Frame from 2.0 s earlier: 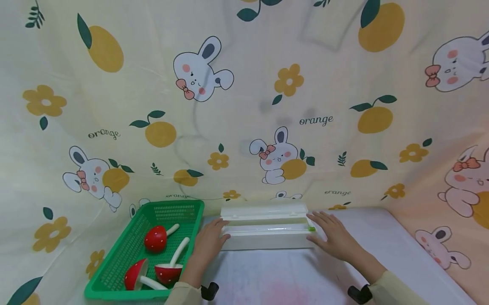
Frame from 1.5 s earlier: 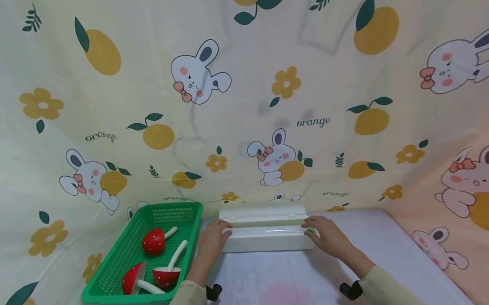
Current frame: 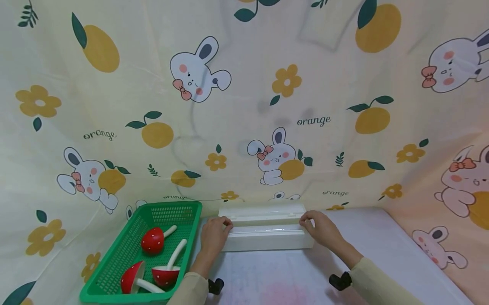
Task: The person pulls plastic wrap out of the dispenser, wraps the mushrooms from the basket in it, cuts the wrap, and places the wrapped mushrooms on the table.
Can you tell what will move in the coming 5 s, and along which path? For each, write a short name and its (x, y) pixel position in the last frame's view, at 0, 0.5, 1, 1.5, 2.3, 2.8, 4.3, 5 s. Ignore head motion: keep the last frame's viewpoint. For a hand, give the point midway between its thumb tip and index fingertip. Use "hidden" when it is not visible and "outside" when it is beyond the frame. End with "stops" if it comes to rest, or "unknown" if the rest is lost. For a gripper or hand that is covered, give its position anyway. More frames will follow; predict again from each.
clear plastic wrap sheet: (265, 229) (266, 225) (266, 222) (266, 218) (266, 213) (266, 208) (266, 197) (267, 202)
left hand: (237, 226) (236, 219) (235, 214) (234, 210) (233, 198) (231, 192) (229, 168) (227, 177)
right hand: (305, 222) (305, 219) (307, 212) (307, 206) (310, 195) (312, 188) (319, 165) (321, 175)

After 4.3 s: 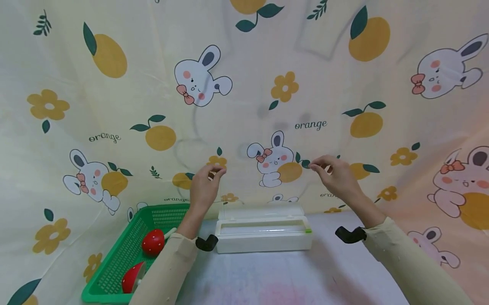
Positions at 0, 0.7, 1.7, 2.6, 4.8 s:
clear plastic wrap sheet: (265, 197) (266, 202) (266, 227) (269, 259) (268, 279)
left hand: (229, 170) (227, 178) (221, 221) (229, 272) outside
right hand: (316, 167) (318, 176) (324, 228) (323, 288) outside

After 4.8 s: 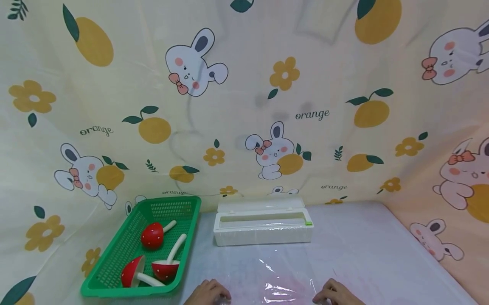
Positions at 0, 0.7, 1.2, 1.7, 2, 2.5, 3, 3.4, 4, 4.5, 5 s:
red toy mushroom with white stem: (168, 264) (168, 264) (168, 264) (168, 264) (167, 265) (167, 266) (167, 260) (164, 254) (161, 235) (189, 237) (219, 247)
left hand: outside (208, 265) (180, 259) (173, 261) (173, 262) (172, 262) (170, 259) (166, 252) (162, 238) (189, 241) (220, 250)

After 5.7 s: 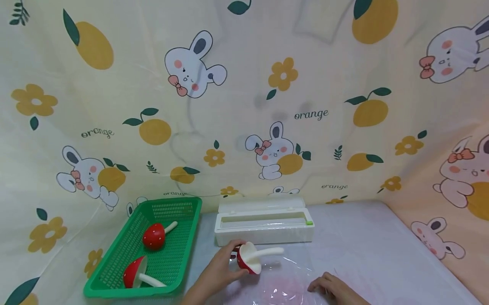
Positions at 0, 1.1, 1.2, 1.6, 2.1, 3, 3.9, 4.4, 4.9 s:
clear plastic wrap sheet: (269, 274) (272, 275) (271, 276) (271, 276) (271, 275) (271, 275) (272, 267) (271, 258) (270, 252)
left hand: (252, 256) (259, 260) (258, 260) (250, 266) outside (235, 304) (237, 279) (239, 254) (239, 242)
right hand: (316, 298) (316, 299) (316, 299) (316, 299) (320, 298) (323, 303) (324, 279) (319, 256) (310, 243)

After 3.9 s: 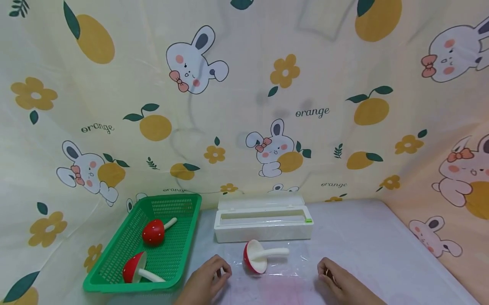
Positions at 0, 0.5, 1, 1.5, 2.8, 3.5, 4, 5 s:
red toy mushroom with white stem: (260, 255) (259, 252) (257, 246) (256, 247) (258, 247) (258, 239) (261, 233) (258, 218)
clear plastic wrap sheet: (271, 263) (271, 254) (270, 249) (267, 246) (267, 247) (269, 237) (271, 230) (269, 219)
left hand: (236, 276) (239, 250) (239, 239) (241, 236) (252, 249) (257, 239) (261, 233) (256, 218)
right hand: (323, 276) (318, 254) (309, 240) (299, 236) (284, 247) (290, 237) (285, 237) (283, 220)

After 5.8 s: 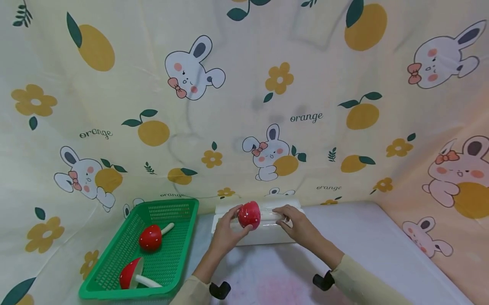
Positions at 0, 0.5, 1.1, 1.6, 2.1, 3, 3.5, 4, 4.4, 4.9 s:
red toy mushroom with white stem: (254, 216) (255, 205) (254, 195) (254, 188) (254, 183) (253, 195) (255, 220) (257, 246) (257, 257) (257, 253)
clear plastic wrap sheet: (264, 218) (265, 208) (264, 202) (264, 196) (264, 192) (264, 203) (265, 220) (265, 240) (264, 247) (265, 247)
left hand: (252, 216) (253, 206) (251, 195) (250, 189) (250, 183) (249, 196) (251, 221) (255, 244) (255, 254) (254, 250)
right hand: (279, 218) (282, 208) (281, 197) (281, 190) (282, 185) (283, 196) (286, 222) (287, 247) (286, 260) (283, 253)

